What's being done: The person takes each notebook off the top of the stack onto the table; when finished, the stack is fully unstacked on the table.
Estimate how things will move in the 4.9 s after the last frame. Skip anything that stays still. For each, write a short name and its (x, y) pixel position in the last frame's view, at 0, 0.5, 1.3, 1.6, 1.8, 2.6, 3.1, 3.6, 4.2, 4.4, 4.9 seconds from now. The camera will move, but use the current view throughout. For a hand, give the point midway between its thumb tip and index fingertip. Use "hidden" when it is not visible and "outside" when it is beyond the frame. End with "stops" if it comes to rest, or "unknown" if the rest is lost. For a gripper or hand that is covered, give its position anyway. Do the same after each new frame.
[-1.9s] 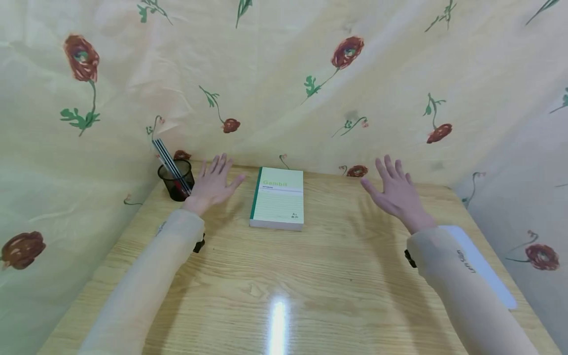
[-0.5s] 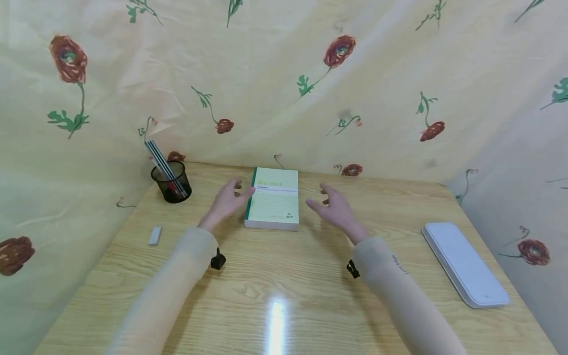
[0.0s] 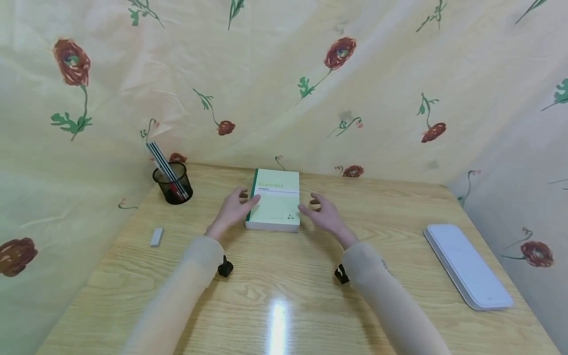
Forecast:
light green Gambit notebook: (275, 195) (275, 195) (275, 195) (275, 195) (275, 195) (275, 196) (274, 195) (268, 195) (261, 198) (256, 196) (241, 191)
left hand: (262, 193) (265, 197) (263, 201) (263, 202) (264, 202) (264, 203) (261, 202) (254, 203) (246, 201) (241, 199) (225, 197)
right hand: (315, 199) (311, 203) (305, 206) stops

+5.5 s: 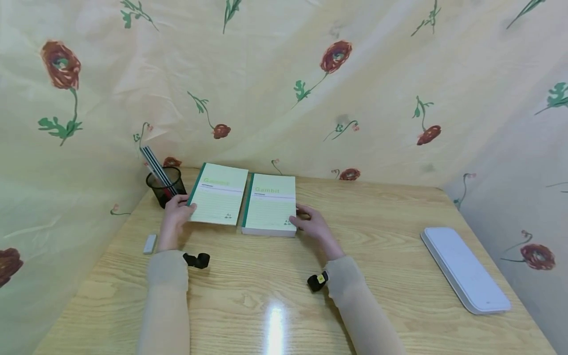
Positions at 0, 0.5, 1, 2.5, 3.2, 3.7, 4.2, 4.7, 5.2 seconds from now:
light green Gambit notebook: (218, 193) (219, 201) stops
left hand: (201, 200) (202, 206) (203, 209) (202, 209) (243, 204) (257, 212) stops

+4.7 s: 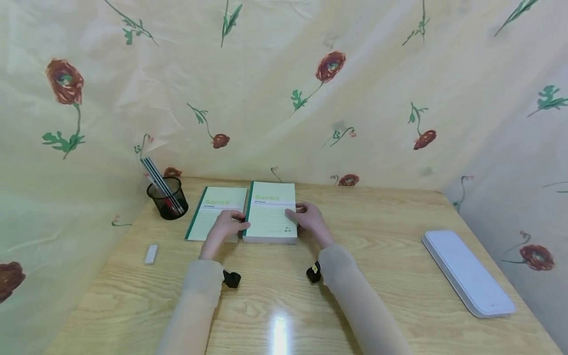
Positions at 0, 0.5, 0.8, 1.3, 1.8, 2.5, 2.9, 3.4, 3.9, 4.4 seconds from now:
light green Gambit notebook: (271, 209) (270, 208) (273, 209) (278, 209) (288, 209) (309, 208) (319, 209) (324, 214) stops
right hand: (299, 209) (298, 208) (300, 207) (306, 207) (316, 205) (336, 205) (346, 206) (350, 210) (350, 211) (350, 215)

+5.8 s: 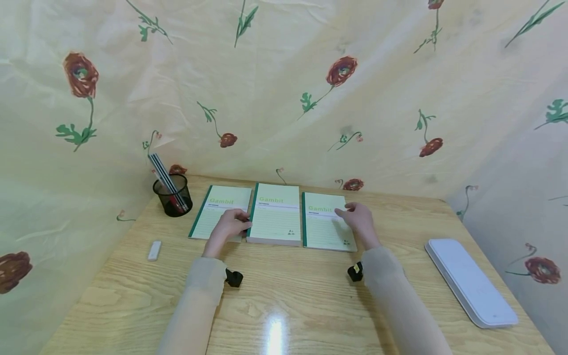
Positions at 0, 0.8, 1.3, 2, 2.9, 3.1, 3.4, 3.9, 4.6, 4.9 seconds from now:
light green Gambit notebook: (276, 211) (276, 211) (276, 211) (275, 211) (283, 212) (288, 212) (297, 212) (319, 212) (364, 213) (375, 216)
right hand: (350, 208) (313, 208) (304, 211) (304, 212) (313, 212) (318, 210) (328, 208) (349, 208) (392, 210) (406, 212)

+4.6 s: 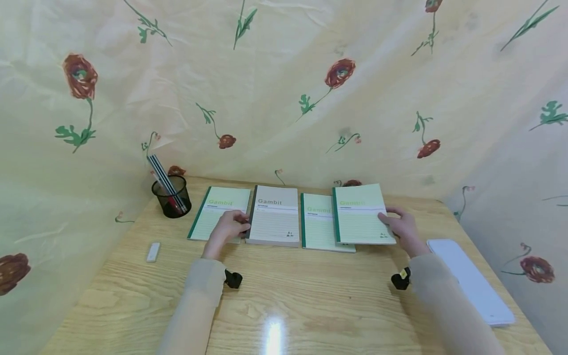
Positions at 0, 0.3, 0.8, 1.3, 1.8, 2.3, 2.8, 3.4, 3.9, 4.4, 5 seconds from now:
light green Gambit notebook: (362, 214) (374, 216) (381, 222) (381, 225) stops
right hand: (390, 211) (404, 213) (411, 216) (411, 221) (411, 225) (411, 227) (411, 225) (391, 212) (362, 204) (339, 203) (317, 207)

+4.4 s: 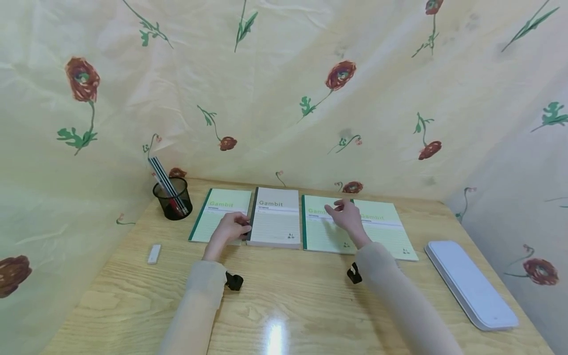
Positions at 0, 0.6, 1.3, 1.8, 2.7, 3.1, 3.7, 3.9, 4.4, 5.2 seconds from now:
grey Gambit notebook: (275, 215) (275, 215) (275, 215) (275, 215) (275, 215) (278, 216) (290, 219) (296, 221) (316, 227) (375, 253)
right hand: (340, 205) (318, 209) (303, 216) (304, 216) (304, 217) (308, 217) (319, 216) (326, 218) (347, 223) (406, 250)

